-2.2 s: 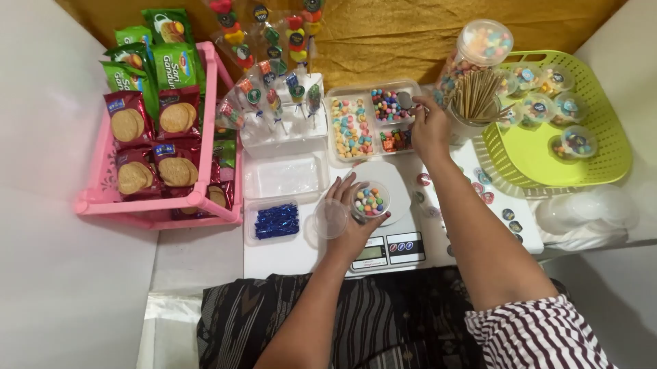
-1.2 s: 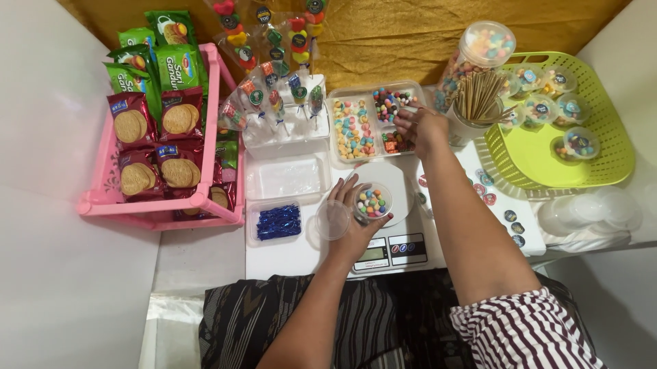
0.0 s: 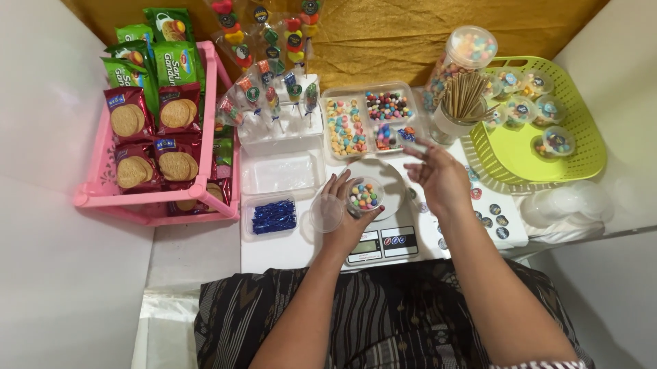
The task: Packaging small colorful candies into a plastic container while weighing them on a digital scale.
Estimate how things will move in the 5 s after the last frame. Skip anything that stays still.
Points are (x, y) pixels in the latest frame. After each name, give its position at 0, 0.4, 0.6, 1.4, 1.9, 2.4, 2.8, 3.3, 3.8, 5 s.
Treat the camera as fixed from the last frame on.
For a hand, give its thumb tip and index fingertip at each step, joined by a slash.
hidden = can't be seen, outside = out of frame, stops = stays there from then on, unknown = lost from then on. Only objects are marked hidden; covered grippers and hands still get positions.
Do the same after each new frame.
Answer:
small translucent plastic spoon: (404, 144) (399, 193) (400, 199) (388, 215) (388, 214) (389, 210) (388, 212) (389, 209) (389, 206) (382, 208)
right hand: (432, 149)/(419, 139) (411, 193)/(396, 187) (404, 198)/(391, 193) (389, 218)/(381, 218) (390, 214)/(381, 213) (392, 209)/(382, 210) (390, 213)/(381, 212) (393, 212)/(384, 212) (395, 206)/(386, 206) (382, 210)/(376, 208)

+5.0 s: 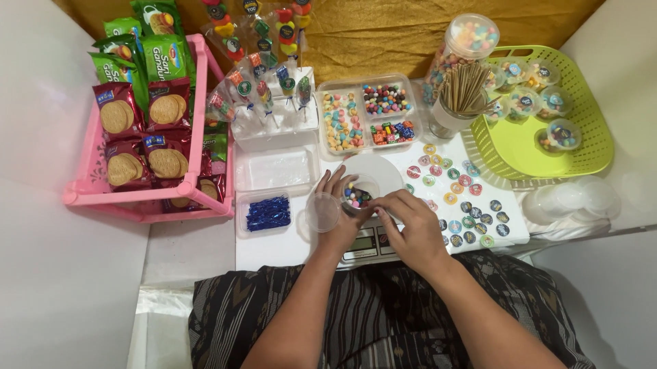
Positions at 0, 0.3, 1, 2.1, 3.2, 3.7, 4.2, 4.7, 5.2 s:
right hand: (377, 208)/(371, 205) (383, 209)/(376, 209) (381, 207)/(372, 208) (391, 206)/(380, 209) (389, 210)/(380, 211) (385, 213)/(376, 217) (391, 206)/(383, 208) (380, 218)/(375, 218) (392, 203)/(383, 204)

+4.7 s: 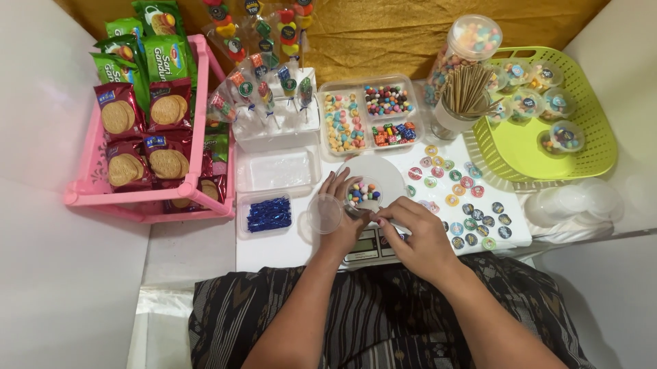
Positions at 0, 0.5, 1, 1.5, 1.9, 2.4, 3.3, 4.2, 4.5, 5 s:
right hand: (380, 219)/(375, 219) (392, 204)/(384, 206) (392, 205)/(382, 206) (379, 215)/(373, 213) (387, 212)/(379, 213) (385, 211)/(377, 212) (393, 209)/(384, 209) (393, 205)/(385, 205) (385, 208)/(380, 208) (381, 212)/(377, 211)

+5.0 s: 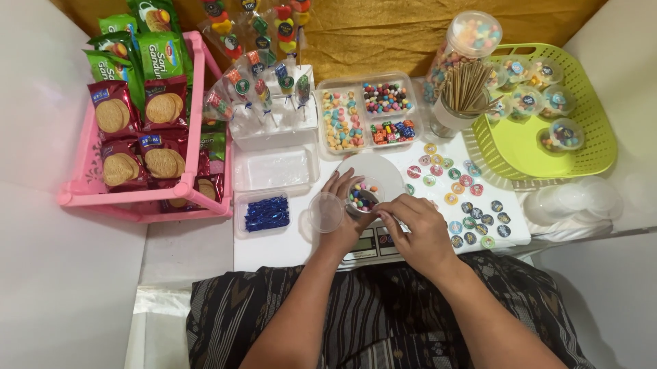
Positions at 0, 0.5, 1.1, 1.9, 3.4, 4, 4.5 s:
small translucent plastic spoon: (383, 211) (385, 208) (386, 211) (381, 211) (381, 211) (394, 204) (394, 201)
right hand: (381, 211)/(377, 210) (384, 209)/(377, 209) (383, 210)/(376, 210) (378, 212)/(373, 211) (377, 213)/(370, 210) (396, 208)/(389, 205) (395, 203)/(385, 199)

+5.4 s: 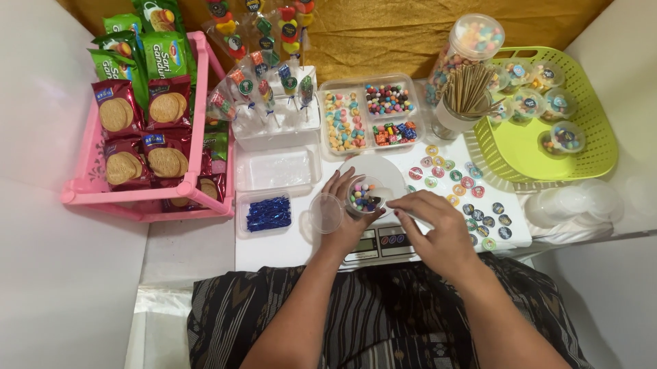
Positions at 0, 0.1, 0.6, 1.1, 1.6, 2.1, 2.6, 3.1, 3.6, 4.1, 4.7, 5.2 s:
small translucent plastic spoon: (395, 208) (400, 209) (406, 212) (404, 207) (399, 202) (396, 207) (391, 211) (392, 210) (392, 209) (401, 202) (405, 190) (442, 171)
right hand: (399, 210)/(388, 205) (402, 214)/(394, 209) (406, 214)/(397, 215) (403, 207)/(393, 206) (402, 204)/(391, 200) (399, 207)/(389, 206) (392, 213)/(383, 211) (394, 210)/(384, 209) (392, 209)/(382, 207) (402, 202)/(391, 201) (410, 196)/(399, 194) (450, 173)/(446, 169)

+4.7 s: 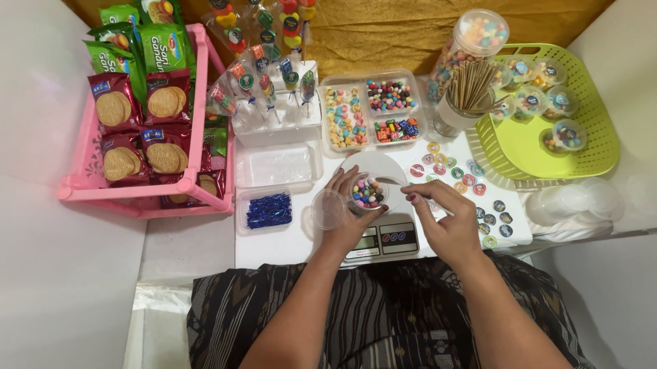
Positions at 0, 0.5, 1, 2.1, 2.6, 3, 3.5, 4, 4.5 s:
small translucent plastic spoon: (409, 189) (446, 170) (438, 156) (411, 105) (421, 115) (404, 182) (397, 204) (397, 210) (402, 213)
left hand: (390, 208)/(366, 176) (386, 206)/(362, 174) (384, 201)/(358, 173) (382, 200)/(356, 173) (381, 201)/(354, 172) (381, 201)/(353, 173) (384, 206)/(358, 175) (384, 206)/(360, 175) (386, 210)/(363, 177)
right hand: (414, 194)/(403, 193) (454, 171)/(450, 167) (454, 164)/(445, 157) (427, 109)/(417, 102) (443, 123)/(430, 112) (420, 186)/(405, 174) (404, 209)/(390, 205) (403, 215)/(390, 215) (407, 218)/(395, 217)

